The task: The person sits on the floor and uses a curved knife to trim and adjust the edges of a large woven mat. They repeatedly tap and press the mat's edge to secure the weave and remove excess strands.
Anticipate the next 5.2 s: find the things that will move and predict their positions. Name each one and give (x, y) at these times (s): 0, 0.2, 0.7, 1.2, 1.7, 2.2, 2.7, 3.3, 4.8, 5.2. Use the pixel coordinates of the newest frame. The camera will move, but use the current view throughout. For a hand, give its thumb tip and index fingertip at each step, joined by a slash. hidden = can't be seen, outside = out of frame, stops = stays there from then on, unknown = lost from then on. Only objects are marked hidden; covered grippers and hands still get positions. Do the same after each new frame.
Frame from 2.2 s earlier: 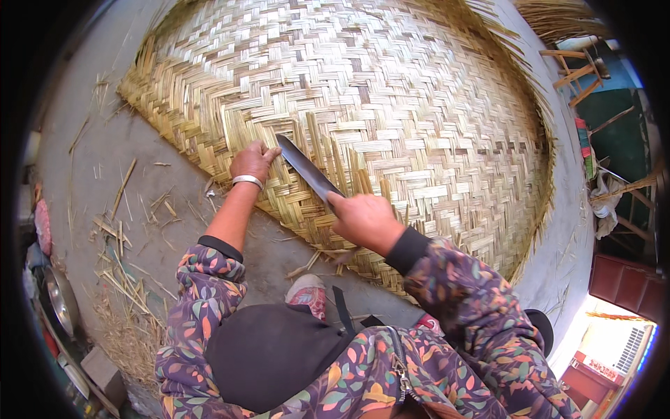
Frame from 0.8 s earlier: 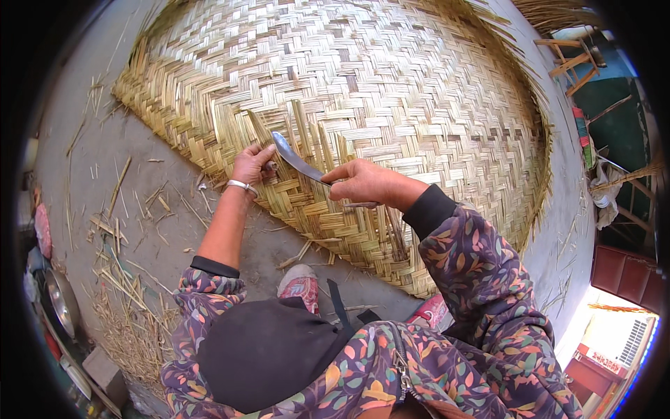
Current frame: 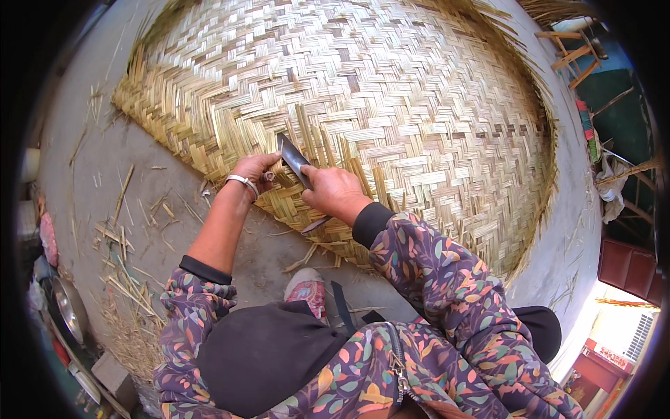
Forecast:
curved metal knife: (300, 168) (301, 167) (301, 168) (301, 168) (353, 190) (361, 167) (353, 174) (321, 193) (313, 173) (342, 193)
left hand: (277, 153)/(276, 158) (280, 156)/(279, 160) (285, 162)/(280, 168) (285, 146)/(278, 156) (285, 159)/(269, 166) (302, 151)/(300, 148) (305, 153)/(303, 150) (295, 155)/(291, 158) (298, 146)/(292, 156) (302, 163)/(281, 169)
right hand: (310, 194)/(308, 174) (310, 193)/(309, 179) (313, 193)/(310, 178) (311, 193)/(306, 173) (390, 226)/(380, 203) (392, 218)/(379, 186) (384, 224)/(370, 191) (359, 236)/(345, 209) (323, 203)/(324, 188) (369, 230)/(365, 214)

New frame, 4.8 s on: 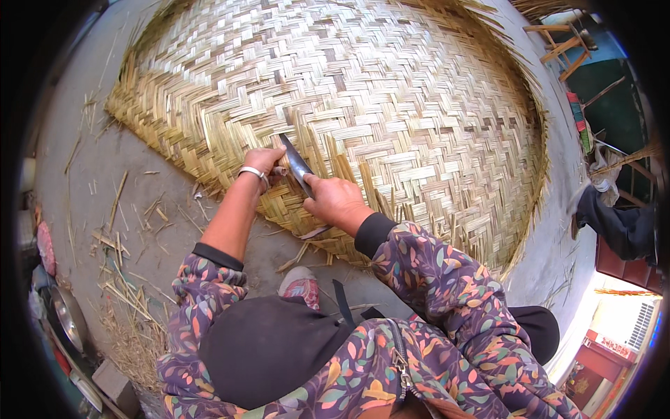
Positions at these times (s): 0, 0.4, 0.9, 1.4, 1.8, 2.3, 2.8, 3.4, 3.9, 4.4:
curved metal knife: (301, 172) (330, 190) (350, 196) (338, 161) (331, 149) (362, 151) (333, 189) (329, 186) (313, 184) (313, 181)
left hand: (287, 147)/(281, 156) (291, 163)/(271, 170) (301, 124)/(297, 113) (285, 131)/(282, 122) (330, 176)/(319, 179) (292, 154)/(284, 149) (291, 164)/(286, 173) (284, 155)/(289, 165) (290, 157)/(288, 167) (297, 163)/(293, 175)
right hand: (312, 201)/(313, 187) (358, 226)/(355, 210) (405, 211)/(382, 191) (371, 183)/(362, 164) (359, 174)/(352, 160) (384, 188)/(375, 166) (355, 221)/(347, 203) (356, 208)/(346, 200) (323, 212)/(322, 196) (323, 206)/(320, 187)

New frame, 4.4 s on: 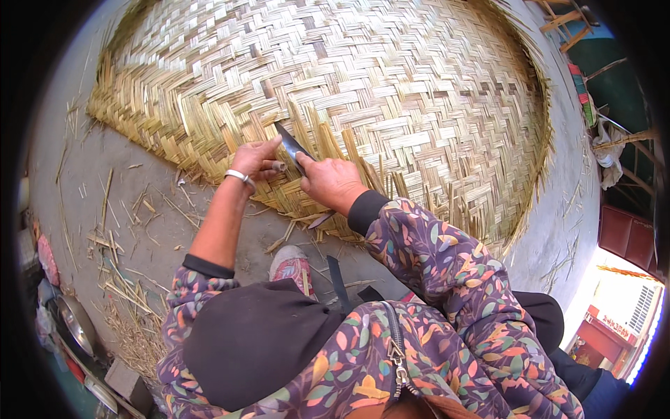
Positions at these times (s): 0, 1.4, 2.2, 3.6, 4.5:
curved metal knife: (297, 155) (327, 179) (317, 169) (332, 187) (325, 167)
left hand: (279, 138)/(276, 150) (291, 150)/(289, 156) (289, 149)/(291, 154) (309, 150)/(308, 150) (306, 148)/(304, 158)
right hand: (309, 180)/(305, 160) (359, 214)/(344, 194) (331, 199)/(329, 178) (380, 232)/(358, 204) (337, 196)/(332, 171)

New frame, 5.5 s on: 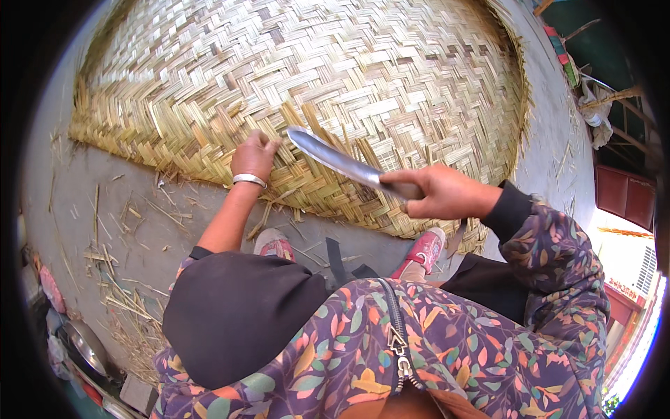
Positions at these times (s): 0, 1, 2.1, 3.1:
curved metal knife: (352, 169) (323, 160) (330, 151) (346, 159)
left hand: (283, 139)/(267, 147) (290, 146)/(288, 147) (307, 135)/(303, 136) (293, 137)/(292, 145)
right hand: (408, 207)/(384, 180) (354, 192)/(342, 167) (351, 176)/(334, 151) (334, 227)/(344, 221)

